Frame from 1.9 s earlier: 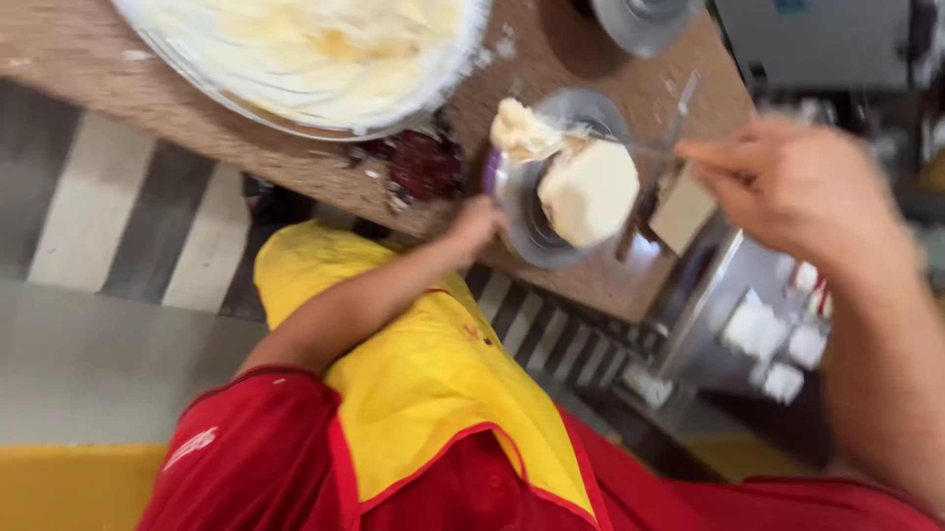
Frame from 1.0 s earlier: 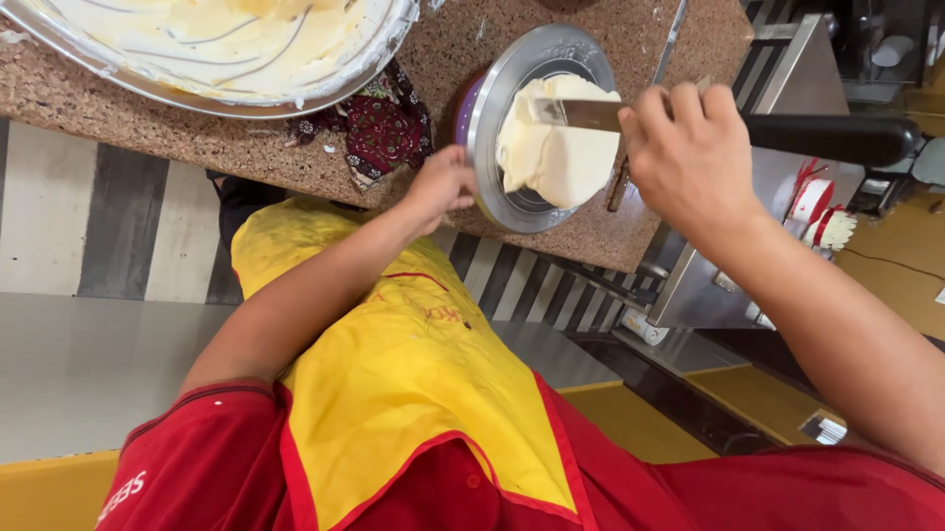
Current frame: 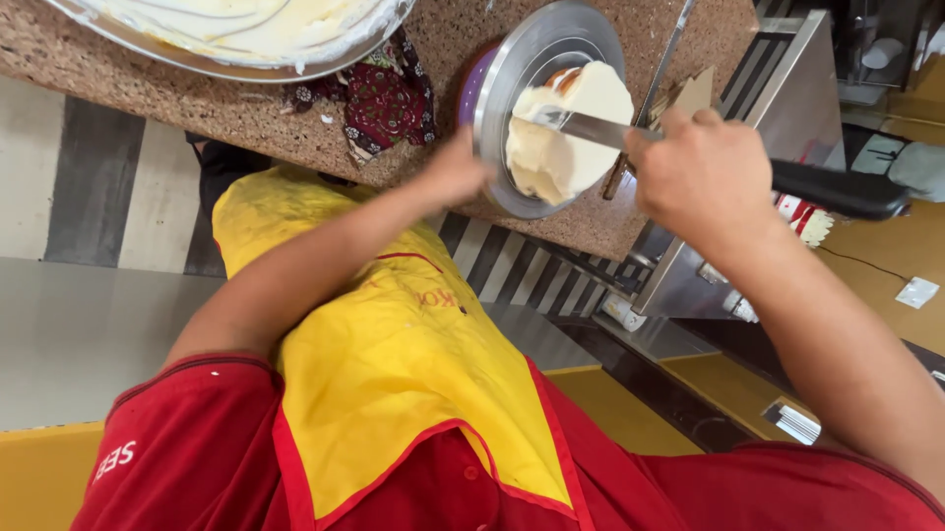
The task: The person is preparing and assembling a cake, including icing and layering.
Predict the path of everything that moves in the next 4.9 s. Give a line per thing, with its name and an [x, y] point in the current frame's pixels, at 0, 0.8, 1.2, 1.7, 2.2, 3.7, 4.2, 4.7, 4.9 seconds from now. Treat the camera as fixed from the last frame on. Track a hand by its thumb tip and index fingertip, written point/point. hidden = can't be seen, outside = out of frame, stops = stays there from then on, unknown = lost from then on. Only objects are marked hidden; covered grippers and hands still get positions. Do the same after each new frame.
black-handled icing spatula: [672, 150] [678, 113] [515, 18] [534, 102] [633, 168] [646, 120] [640, 137] [647, 129] [630, 159]
metal cake turntable with purple base: [545, 111] [545, 111] [524, 175] [539, 131] [524, 109] [516, 89] [512, 91] stops
round cream-frosted cake: [571, 131] [572, 115] [562, 178] [567, 143] [552, 120] [542, 99] [540, 103] stops
left hand: [491, 172]/[487, 131] [489, 115]/[502, 88] [334, 128]/[302, 71] [489, 194]/[495, 169] [457, 136]/[473, 110] [457, 144]/[462, 137] [465, 169]/[467, 139] [462, 147]/[469, 126] [456, 111]/[464, 90]
right hand: [634, 143]/[658, 150] [653, 123]/[652, 110] [508, 26]/outside [553, 107]/[544, 94] [599, 174]/[604, 155] [615, 125]/[612, 109] [616, 145]/[598, 125] [613, 140]/[606, 121] [593, 159]/[603, 151]

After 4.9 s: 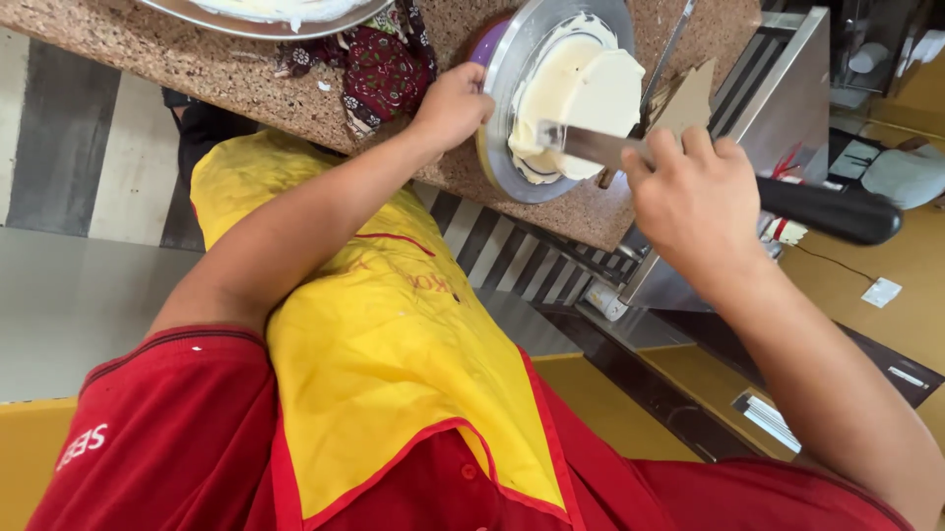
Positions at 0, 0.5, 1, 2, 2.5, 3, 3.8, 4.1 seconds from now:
black-handled icing spatula: [679, 168] [706, 130] [688, 154] [672, 177] [664, 190] [372, 100] [495, 178] [488, 156]
metal cake turntable with purple base: [554, 93] [553, 103] [551, 99] [550, 97] [553, 89] [569, 66] outside outside
round cream-frosted cake: [580, 105] [578, 116] [578, 108] [588, 99] [584, 91] [595, 78] outside outside
left hand: [492, 109]/[500, 88] [489, 184]/[493, 144] [490, 138]/[496, 121] [479, 133]/[481, 118] [464, 93]/[468, 63] [245, 37]/outside outside [353, 62]/[350, 62]
right hand: [641, 166]/[651, 158] [665, 132]/[666, 125] [649, 154]/[645, 140] [640, 184]/[634, 158] [636, 194]/[637, 177] [375, 137]/[363, 93] [481, 195]/[510, 177] [479, 171]/[501, 147]

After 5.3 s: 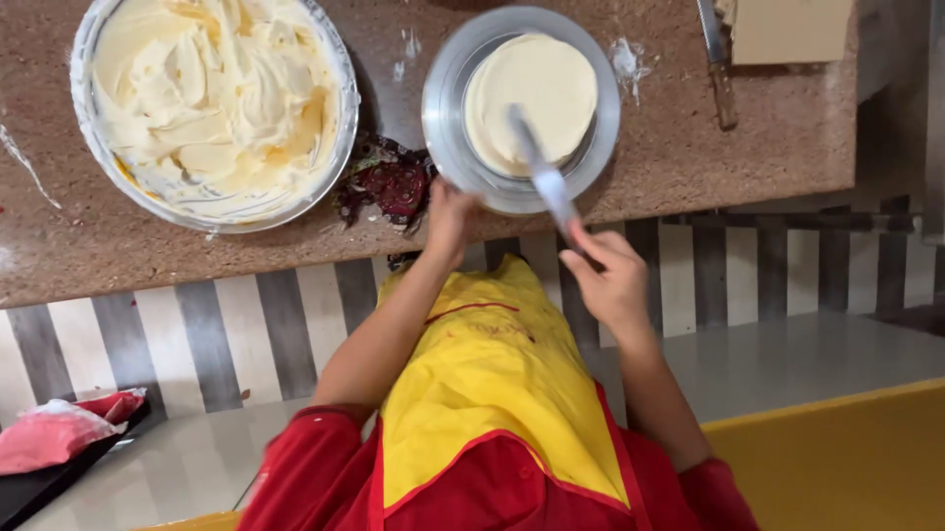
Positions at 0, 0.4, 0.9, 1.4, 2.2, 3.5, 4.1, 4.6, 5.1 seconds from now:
black-handled icing spatula: [564, 214] [566, 191] [532, 208] [579, 196] [598, 213] [582, 213] [581, 211] [582, 204] [492, 253]
metal cake turntable with purple base: [520, 111] [527, 119] [533, 124] [532, 126] [522, 128] [548, 139] [537, 137] [547, 131] [556, 136]
round cream-frosted cake: [532, 103] [536, 106] [544, 110] [543, 115] [531, 117] [553, 129] [543, 129] [552, 123] [568, 127]
left hand: [474, 196]/[472, 179] [469, 204]/[460, 184] [475, 200]/[473, 179] [475, 196]/[471, 181] [434, 152]/[448, 177] [508, 291]/[509, 293] [426, 185]/[430, 193] [521, 297]/[522, 301] [481, 230]/[458, 186]
right hand: [565, 254]/[575, 221] [565, 226]/[568, 194] [536, 251]/[541, 215] [573, 233]/[580, 202] [596, 249]/[606, 225] [581, 250]/[586, 224] [580, 249]/[585, 221] [582, 242]/[585, 217] [506, 288]/[499, 254]

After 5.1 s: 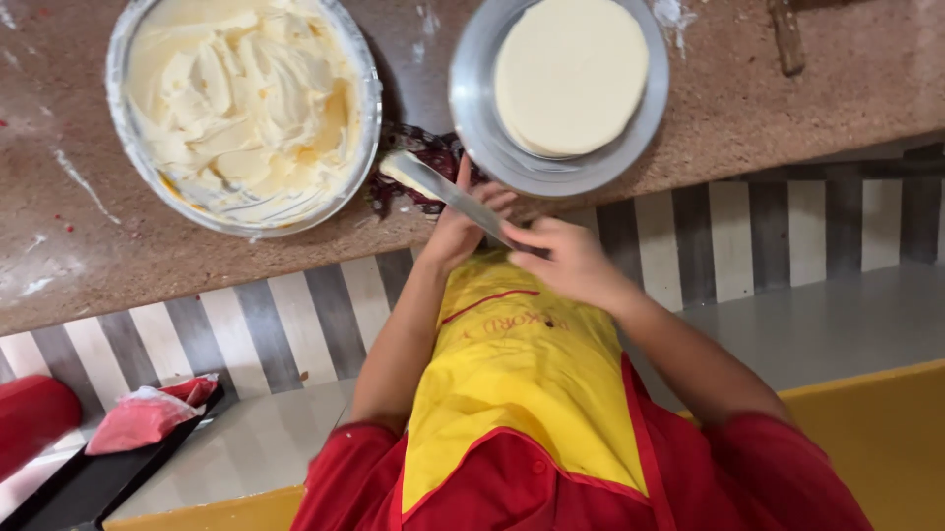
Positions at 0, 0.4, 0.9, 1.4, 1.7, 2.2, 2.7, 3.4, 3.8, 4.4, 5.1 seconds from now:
black-handled icing spatula: [495, 226] [491, 200] [712, 172] [704, 209] [635, 254] [621, 246] [616, 240] [818, 231] [564, 198] [490, 228] [770, 261]
metal cake turntable with purple base: [558, 89] [624, 57] [525, 107] [473, 118] [488, 141] [497, 155] [496, 160] [500, 147] [520, 97] [550, 84] [461, 143]
round cream-frosted cake: [570, 77] [645, 47] [529, 93] [468, 119] [488, 146] [498, 162] [498, 168] [504, 146] [531, 90] [567, 79] [457, 145]
left hand: [488, 203]/[463, 158] [411, 212]/[388, 175] [413, 62]/[435, 66] [531, 317]/[530, 317] [603, 282]/[595, 202] [604, 280]/[592, 204] [601, 275]/[592, 205] [362, 173]/[357, 143] [493, 240]/[436, 182] [412, 194]/[425, 181] [483, 332]/[488, 331]
right hand: [513, 261]/[502, 226] [497, 220]/[480, 194] [706, 219]/[724, 188] [712, 240]/[715, 188] [606, 248]/[619, 212] [599, 240]/[603, 202] [596, 238]/[600, 202] [833, 223]/[855, 163] [583, 229]/[591, 227] [507, 250]/[521, 248] [783, 309]/[778, 228]

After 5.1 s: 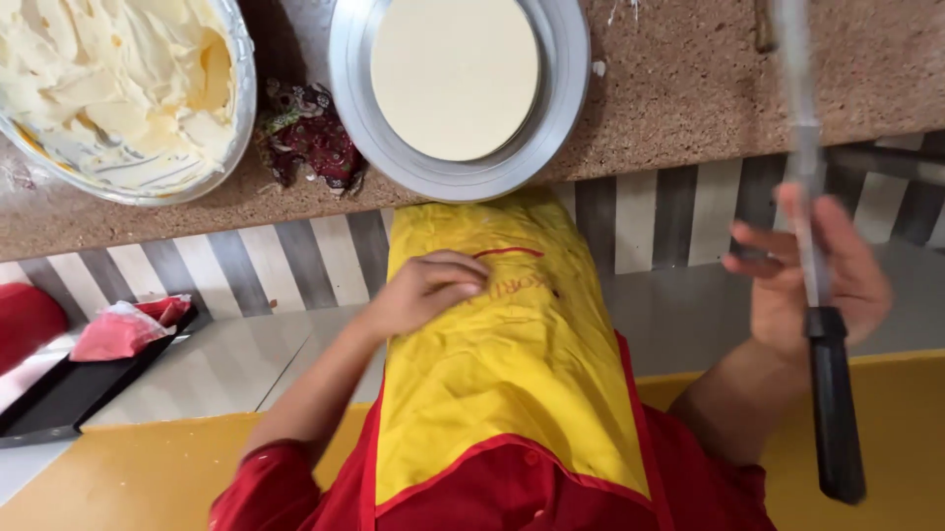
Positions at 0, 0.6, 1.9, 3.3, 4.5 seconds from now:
black-handled icing spatula: [811, 236] [639, 266] [630, 258] [765, 184] [590, 194]
metal cake turntable with purple base: [459, 74] [505, 101] [503, 118] [503, 71] [470, 20]
round cream-frosted cake: [455, 75] [495, 108] [494, 131] [512, 65] [472, 5]
left hand: [477, 291]/[482, 289] [583, 300]/[604, 199] [579, 300]/[595, 204] [478, 177]/[402, 131] [449, 186]/[454, 192]
right hand: [816, 291]/[826, 198] [608, 260]/[624, 216] [606, 257]/[615, 213] [739, 233]/[748, 217] [591, 202]/[607, 163]

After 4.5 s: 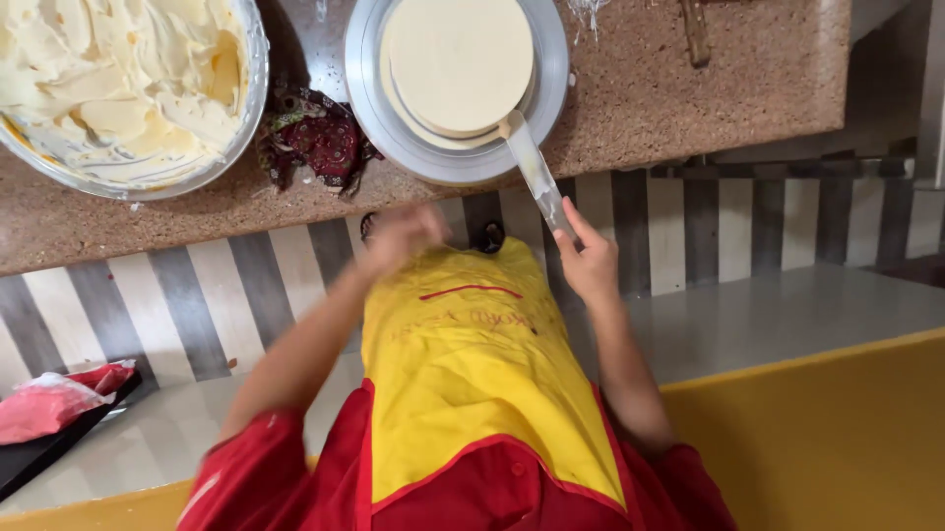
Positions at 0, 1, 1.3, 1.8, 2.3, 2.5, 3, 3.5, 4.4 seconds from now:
black-handled icing spatula: [558, 221] [330, 160] [410, 225] [719, 323] [636, 280] [623, 270] [615, 263] [766, 314] [720, 290]
metal cake turntable with purple base: [456, 75] [510, 72] [510, 72] [483, 58] [546, 105] [539, 110] [539, 117] [463, 84] [346, 129]
round cream-frosted cake: [458, 63] [525, 59] [525, 59] [485, 40] [547, 91] [544, 98] [545, 108] [465, 68] [339, 135]
left hand: [432, 217]/[436, 222] [277, 192]/[264, 178] [303, 189]/[305, 171] [432, 222]/[441, 222] [585, 300]/[603, 252] [571, 289]/[589, 234] [564, 283]/[574, 233] [399, 177]/[370, 123] outside
right hand: [559, 229]/[571, 194] [347, 190]/[324, 155] [422, 253]/[408, 225] [718, 350]/[719, 321] [637, 292]/[633, 269] [622, 279]/[615, 259] [615, 273]/[608, 256] [730, 351]/[776, 312] [691, 311]/[707, 310]

